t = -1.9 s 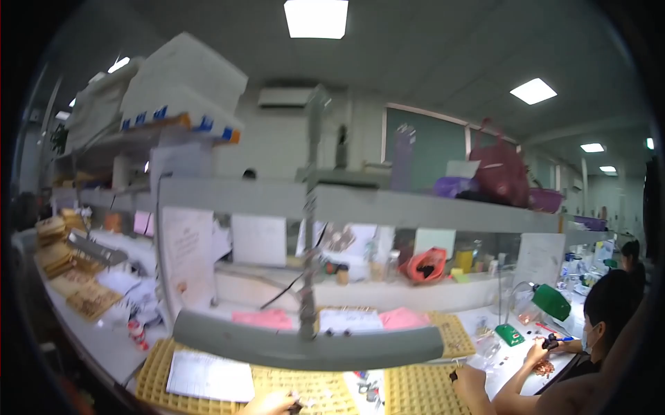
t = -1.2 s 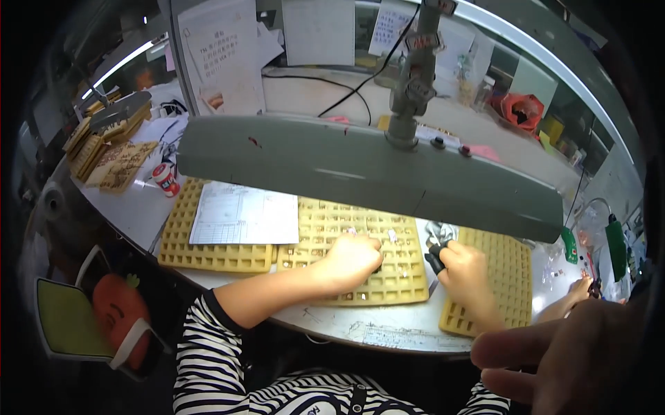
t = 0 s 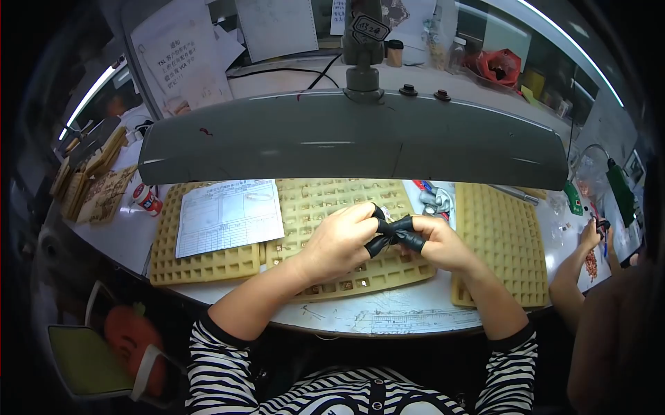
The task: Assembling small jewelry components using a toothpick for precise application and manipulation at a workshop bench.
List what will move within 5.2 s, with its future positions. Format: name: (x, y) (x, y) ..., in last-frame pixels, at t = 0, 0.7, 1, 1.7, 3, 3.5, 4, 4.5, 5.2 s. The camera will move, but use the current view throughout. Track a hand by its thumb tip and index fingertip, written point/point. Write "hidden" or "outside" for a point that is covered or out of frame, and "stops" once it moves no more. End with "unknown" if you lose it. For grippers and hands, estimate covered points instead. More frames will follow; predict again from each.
thin cotton-tipped stick: (400, 210) (397, 216) (397, 206) (401, 197) (403, 202) (425, 179) (416, 181) (418, 181) hidden
thin gold chain bracelet: hidden (396, 228) (396, 230) (396, 224) (399, 226) (423, 209) (414, 217) (410, 212) (430, 193)
left hand: (376, 240)/(370, 233) (378, 233)/(383, 221) (389, 240)/(392, 239) (385, 233)/(387, 236) (386, 234)/(395, 232) (364, 196)/(378, 196) (378, 243)/(388, 215) (390, 225)/(396, 233) (378, 228)/(386, 235)
right hand: (406, 240)/(391, 236) (403, 233)/(397, 228) (405, 234)/(398, 226) (410, 227)/(399, 215) (411, 229)/(405, 222) (434, 205)/(427, 198) (432, 196)/(421, 198) (426, 200)/(419, 202) (463, 180)/(455, 181)

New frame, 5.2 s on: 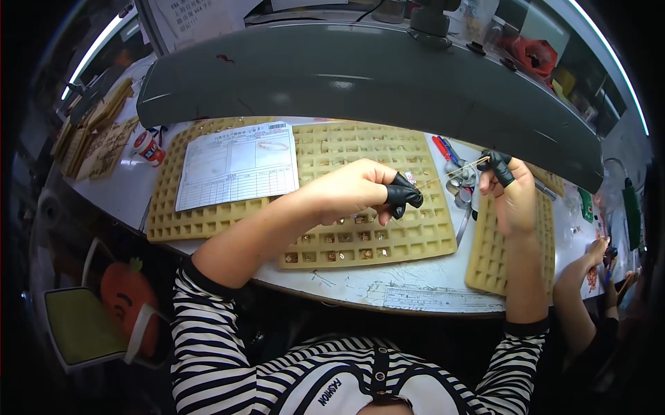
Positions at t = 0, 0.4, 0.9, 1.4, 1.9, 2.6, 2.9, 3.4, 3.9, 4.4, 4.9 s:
thin cotton-tipped stick: hidden hidden (442, 180) (419, 198) (432, 193) (443, 188) (423, 208) (428, 202) (422, 209) stops
thin gold chain bracelet: (462, 168) (471, 171) (396, 205) (409, 215) (417, 218) (411, 204) (408, 201) stops
left hand: (404, 196)/(411, 206) (401, 200)/(407, 209) (398, 186)/(414, 194) (412, 221)/(422, 221) (409, 222)/(416, 227) (407, 205)/(411, 214) (408, 201)/(415, 208) stops
right hand: (495, 162)/(487, 161) (517, 160)/(510, 152) (441, 211)/(439, 196) (436, 233)/(441, 227) (436, 224)/(434, 212) (449, 222)/(440, 198) (437, 221)/(434, 204) stops

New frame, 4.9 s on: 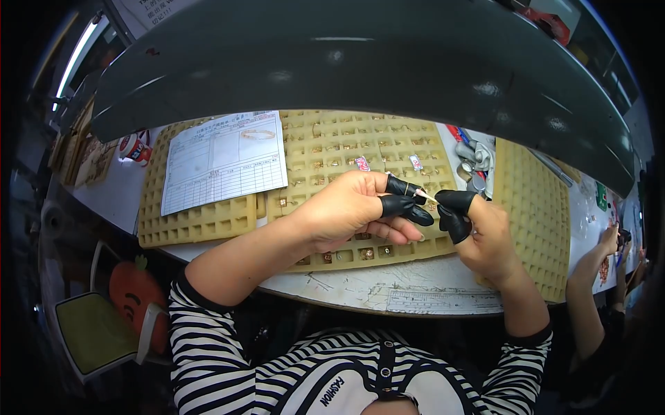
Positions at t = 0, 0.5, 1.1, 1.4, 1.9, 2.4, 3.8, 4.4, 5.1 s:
thin cotton-tipped stick: (431, 198) (435, 193) (432, 196) (432, 196) (427, 203) (434, 196) (430, 202) (443, 177) (440, 192)
right hand: (449, 214)/(447, 201) (451, 211)/(448, 196) (447, 212)/(445, 200) (448, 213)/(445, 200) (447, 218)/(443, 205) (451, 213)/(447, 200) (447, 216)/(444, 204) (459, 213)/(441, 189) (460, 213)/(448, 187)

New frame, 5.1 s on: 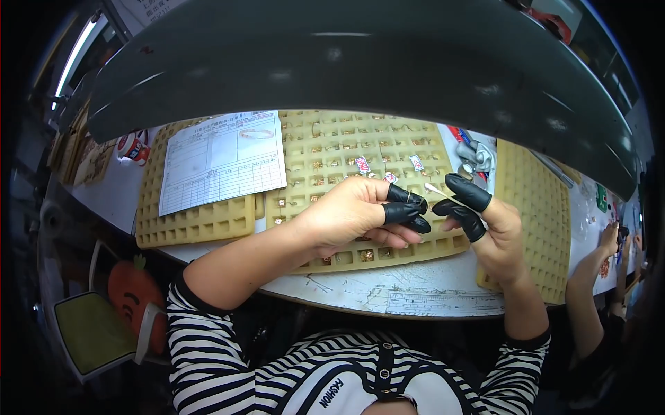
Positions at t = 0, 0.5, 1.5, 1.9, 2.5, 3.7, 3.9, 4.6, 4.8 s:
thin cotton-tipped stick: (441, 193) (435, 201) (440, 196) (441, 190) (410, 187) (443, 175) (441, 197) (435, 202) (434, 200)
left hand: (410, 205)/(420, 210) (410, 203)/(421, 208) (410, 206)/(422, 210) (410, 210)/(421, 212) (417, 220)/(422, 222) (413, 213)/(421, 216) (412, 208)/(419, 209) stops
right hand: (460, 214)/(448, 188) (455, 210)/(450, 195) (458, 205)/(447, 194) (462, 205)/(447, 186) (432, 231)/(415, 198) (463, 216)/(447, 189) (454, 216)/(448, 193) (451, 218)/(445, 205) (452, 216)/(445, 202)

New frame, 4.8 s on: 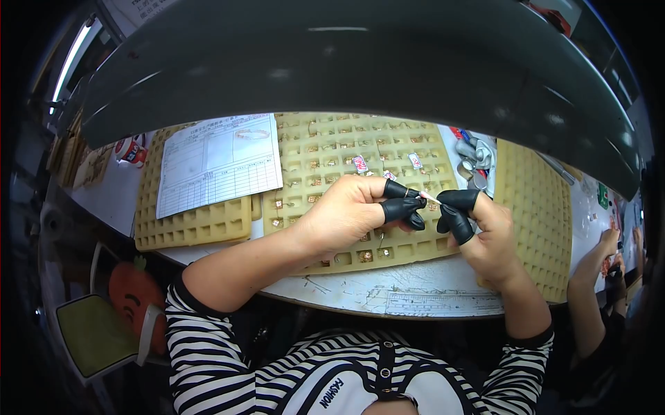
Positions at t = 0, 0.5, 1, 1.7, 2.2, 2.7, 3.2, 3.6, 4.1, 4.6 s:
thin cotton-tipped stick: (434, 200) (423, 187) (439, 184) (439, 183) (440, 184) (438, 185) (441, 173) (443, 180) hidden hidden
thin gold chain bracelet: (412, 195) (420, 204) (425, 210) (427, 209) (428, 208) (430, 208) (414, 201) (412, 198) (411, 208) (416, 205)
left hand: (410, 207)/(418, 206) (411, 214)/(416, 216) (409, 222)/(416, 213) (411, 220)/(418, 212) (414, 218)/(418, 217) (416, 214)/(421, 220) (413, 208)/(417, 216) (411, 210)/(417, 215) (406, 219)/(417, 221) (404, 220)/(416, 222)
right hand: (452, 216)/(445, 202) (437, 223)/(422, 210) (446, 222)/(442, 210) (447, 221)/(442, 211) (448, 220)/(444, 211) (450, 218)/(445, 211) (454, 216)/(439, 189) (462, 223)/(440, 200) (398, 107)/(400, 101) (370, 94)/(371, 89)

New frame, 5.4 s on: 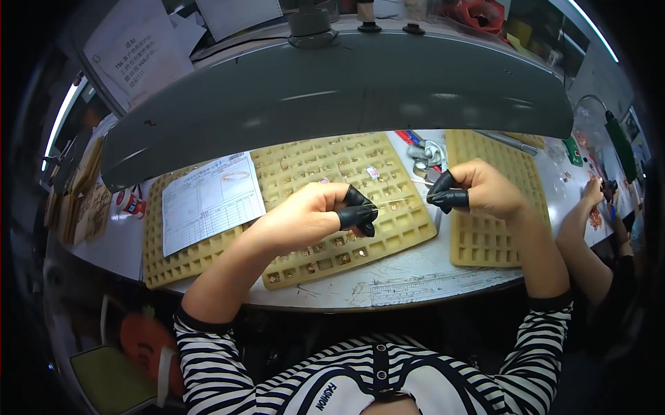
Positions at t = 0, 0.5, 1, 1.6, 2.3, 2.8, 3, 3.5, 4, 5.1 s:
thin cotton-tipped stick: (423, 183) (524, 154) hidden hidden hidden (489, 152) (462, 162) (387, 190) (403, 170) (405, 173)
thin gold chain bracelet: (395, 202) (496, 183) (532, 177) (541, 188) hidden hidden hidden hidden hidden hidden
left hand: (361, 216)/(368, 220) (446, 177)/(449, 180) (500, 173)/(503, 172) (526, 182)/(526, 182) (528, 184)/(529, 182) (441, 156)/(440, 154) (380, 184)/(380, 181) (360, 194)/(363, 188) (390, 222)/(400, 214) (387, 214)/(395, 210)
right hand: (440, 201)/(436, 202) (531, 180)/(522, 175) (557, 175)/(550, 172) (556, 186)/(552, 185) (545, 198)/(542, 194) (504, 182)/(495, 172) (439, 197)/(434, 194) (414, 205)/(412, 204) (413, 206)/(408, 193) (414, 200)/(404, 189)

